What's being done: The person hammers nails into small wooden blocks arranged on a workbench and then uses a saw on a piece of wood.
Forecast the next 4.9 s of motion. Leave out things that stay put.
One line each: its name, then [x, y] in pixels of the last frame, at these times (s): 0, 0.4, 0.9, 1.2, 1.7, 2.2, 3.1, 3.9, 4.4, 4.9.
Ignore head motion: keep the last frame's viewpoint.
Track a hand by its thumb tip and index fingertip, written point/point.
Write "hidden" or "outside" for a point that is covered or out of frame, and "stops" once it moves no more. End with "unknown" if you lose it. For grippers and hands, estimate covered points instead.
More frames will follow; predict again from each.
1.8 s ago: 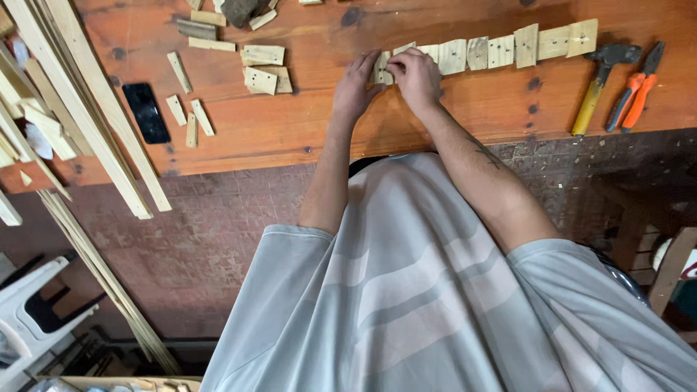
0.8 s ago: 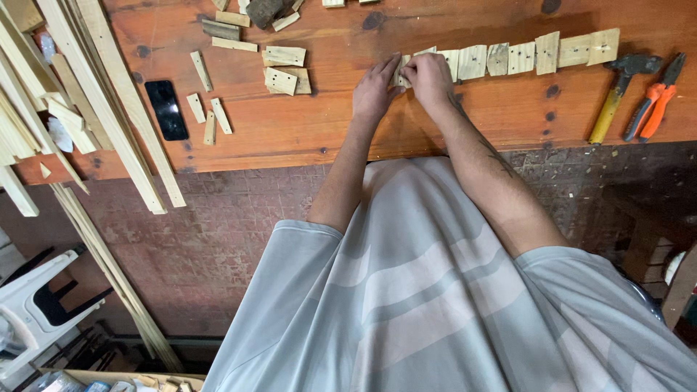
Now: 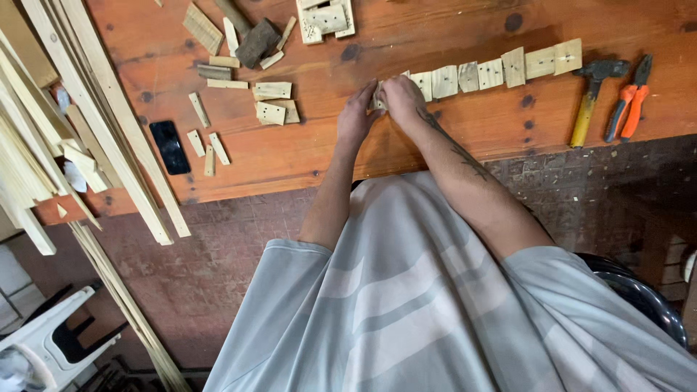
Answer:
yellow-handled hammer: [590, 96] [590, 96] [590, 96] [587, 86] [609, 106] [535, 126] [413, 111] [407, 102] [409, 103] [524, 80]
left hand: [384, 112]/[378, 80] [384, 124]/[366, 77] [373, 119]/[361, 89] [368, 109]/[362, 85] [374, 108]/[374, 90] [389, 117]/[374, 75] [388, 112]/[377, 82] [388, 111]/[376, 81] [388, 110]/[377, 78] [388, 111]/[389, 95]
right hand: [385, 94]/[389, 98] [404, 94]/[410, 102] [565, 111]/[601, 111] [561, 101]/[589, 101] [589, 124]/[593, 126] [513, 138]/[528, 139] [412, 118]/[427, 118] [416, 113]/[428, 111] [418, 114]/[429, 111] [503, 96]/[517, 104]

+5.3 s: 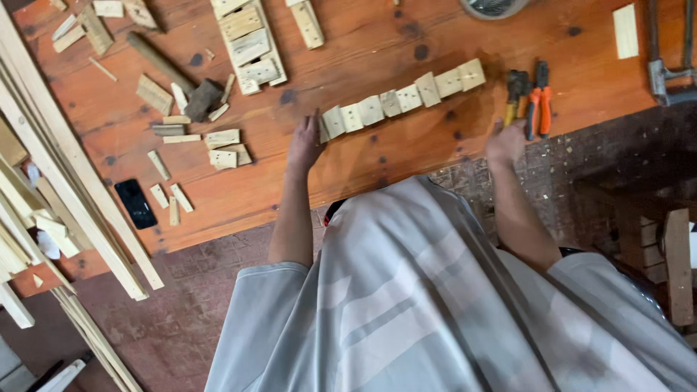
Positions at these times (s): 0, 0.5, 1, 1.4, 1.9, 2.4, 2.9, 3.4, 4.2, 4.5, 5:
yellow-handled hammer: [513, 103] [500, 92] [491, 99] stops
long strip of nailed wooden blocks: [397, 101] [393, 118] [380, 117] [370, 87] [359, 7] outside outside stops
grey hacksaw: [673, 38] [673, 38] [673, 38] [673, 38] [673, 38] [673, 38] [673, 38] [673, 38] outside outside outside
small flat pale wood piece: [625, 32] [625, 32] [625, 32] [625, 32] [625, 32] [625, 32] [625, 32] [625, 32] [625, 32] [627, 38] [648, 47]
left hand: [326, 148]/[320, 110] [344, 191]/[324, 163] [395, 208]/[360, 189] [392, 183]/[362, 160] [384, 117]/[354, 89] [383, 87]/[347, 55] [366, 105]/[348, 90] [385, 160]/[396, 144] [587, 112]/[597, 100] [599, 67]/[635, 51] [638, 54]/[649, 44]
right hand: [499, 117]/[513, 123] [481, 121]/[501, 107] [405, 96]/[404, 96] [433, 113]/[444, 109] [389, 115]/[393, 90] [387, 88]/[383, 78] [403, 109]/[409, 99] [479, 131]/[478, 130] [647, 108]/[658, 96] outside outside

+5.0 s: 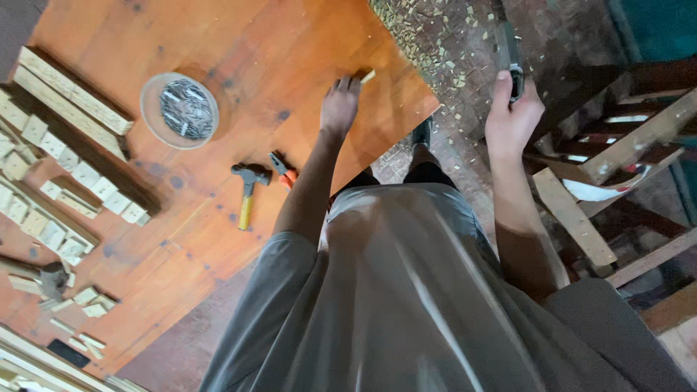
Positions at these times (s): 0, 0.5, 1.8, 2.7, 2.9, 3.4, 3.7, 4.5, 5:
grey hacksaw: [505, 38] outside outside outside outside outside outside outside outside
small flat pale wood piece: [364, 78] [389, 65] [399, 52] [405, 50] hidden hidden hidden hidden hidden
left hand: [357, 90]/[361, 77] [378, 63]/[378, 56] [380, 22]/[351, 9] [379, 24]/[354, 11] [379, 23]/[354, 11] [378, 23]/[354, 10] [380, 23]/[353, 11] stops
right hand: [503, 74]/[505, 89] [510, 46]/[510, 51] [452, 59]/[469, 75] [427, 43]/[434, 56] [405, 30]/[414, 44] [424, 42]/[433, 60] [410, 19]/[421, 26] [402, 32]/[416, 39] [427, 54]/[442, 62]

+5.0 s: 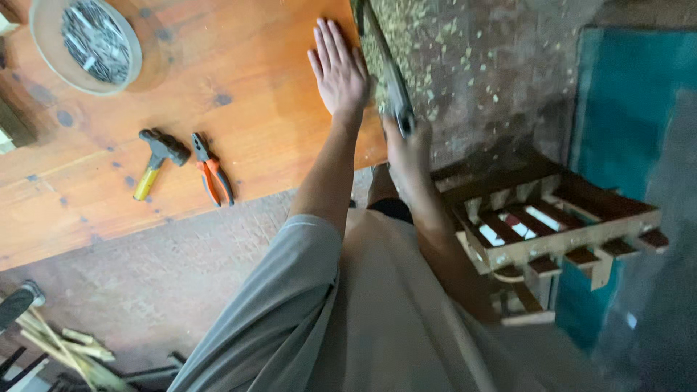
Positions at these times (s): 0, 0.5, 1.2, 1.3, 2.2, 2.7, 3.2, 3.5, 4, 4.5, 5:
grey hacksaw: [389, 65] [382, 71] [385, 58] [386, 67] [382, 44] [444, 71] [455, 81] [419, 82] [409, 79] [399, 82] [392, 75]
left hand: [352, 49]/[328, 24] [352, 48]/[326, 22] [352, 47]/[328, 22] [351, 48]/[327, 21] [353, 49]/[329, 22] [361, 61]/[339, 40] [363, 88]/[357, 82] [363, 58]/[350, 26] [357, 48]/[336, 20] stops
right hand: [383, 118]/[394, 133] [382, 122]/[399, 131] [378, 109]/[389, 128] [383, 120]/[393, 139] [380, 101]/[386, 114] [435, 123]/[438, 145] [441, 141]/[444, 167] [418, 148]/[416, 158] [402, 151]/[409, 170] [399, 151]/[407, 177] [391, 139]/[399, 167]

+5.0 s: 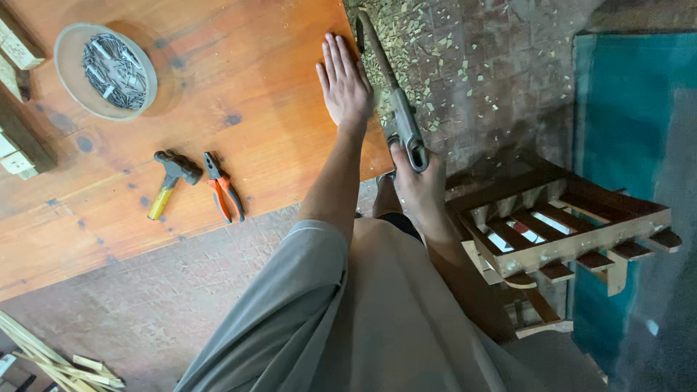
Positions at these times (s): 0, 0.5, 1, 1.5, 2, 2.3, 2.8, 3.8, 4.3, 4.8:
grey hacksaw: [393, 86] [379, 40] [377, 44] [389, 68] [387, 82] [369, 37] [375, 41] [383, 53] [391, 63] [390, 65]
right hand: [395, 146]/[404, 173] [378, 79]/[386, 100] [378, 87]/[384, 109] [383, 112]/[386, 133] [386, 131]/[398, 157] [370, 82]/[379, 104] [377, 84]/[383, 103] [386, 95]/[393, 114] [390, 104]/[393, 125] [389, 104]/[393, 127]

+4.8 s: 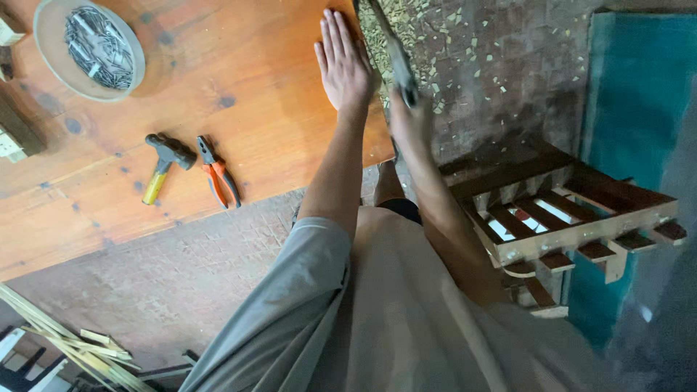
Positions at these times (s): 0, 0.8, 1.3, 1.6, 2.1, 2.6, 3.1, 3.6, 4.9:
grey hacksaw: [393, 44] [407, 83] [419, 66] [406, 63] [401, 66] [392, 61] [380, 15] [384, 30] [388, 26]
right hand: [391, 86]/[395, 111] [401, 117]/[407, 136] [412, 130]/[413, 152] [403, 128]/[405, 151] [400, 130]/[401, 150] [391, 124]/[404, 152] [377, 62]/[382, 83] [385, 79]/[387, 101] [381, 74]/[386, 97]

